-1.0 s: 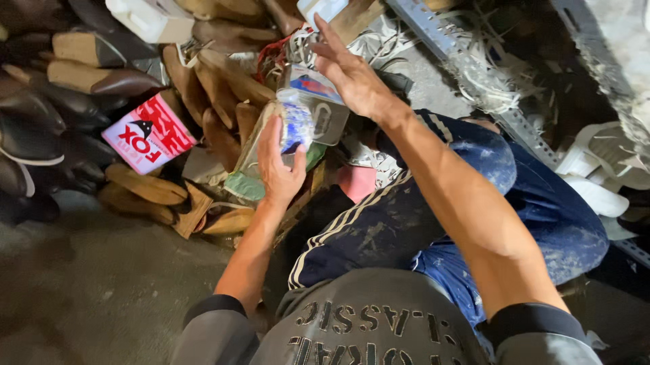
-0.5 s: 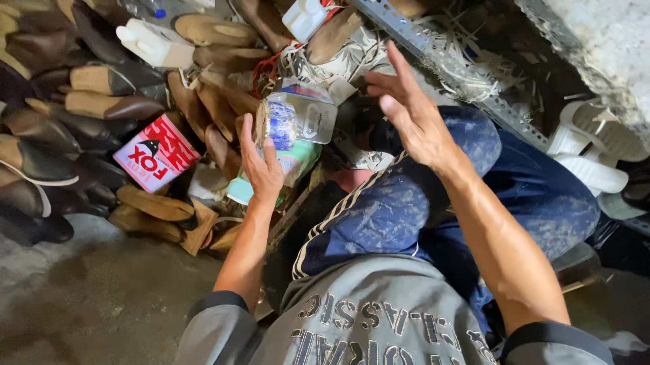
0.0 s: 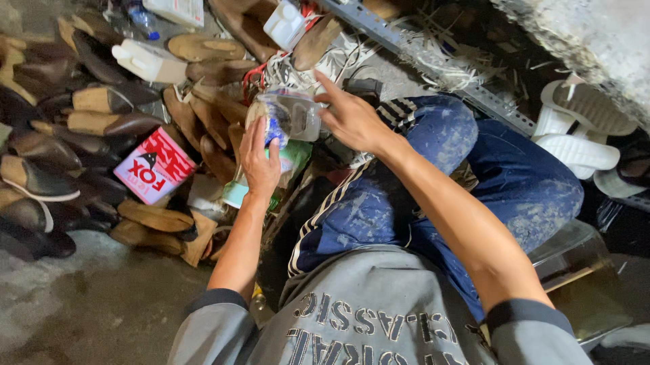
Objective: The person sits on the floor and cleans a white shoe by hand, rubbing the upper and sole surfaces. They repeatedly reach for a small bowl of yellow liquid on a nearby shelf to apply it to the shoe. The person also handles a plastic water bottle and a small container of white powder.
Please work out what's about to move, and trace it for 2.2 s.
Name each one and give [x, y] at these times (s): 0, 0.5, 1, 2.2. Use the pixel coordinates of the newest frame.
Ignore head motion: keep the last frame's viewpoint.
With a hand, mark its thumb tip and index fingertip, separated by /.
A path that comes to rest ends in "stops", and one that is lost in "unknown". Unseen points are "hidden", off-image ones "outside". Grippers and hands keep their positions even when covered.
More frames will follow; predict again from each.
right hand: [321, 117]/[315, 75] [275, 97]/[256, 84] [258, 96]/[236, 74] [288, 74]/[267, 36]

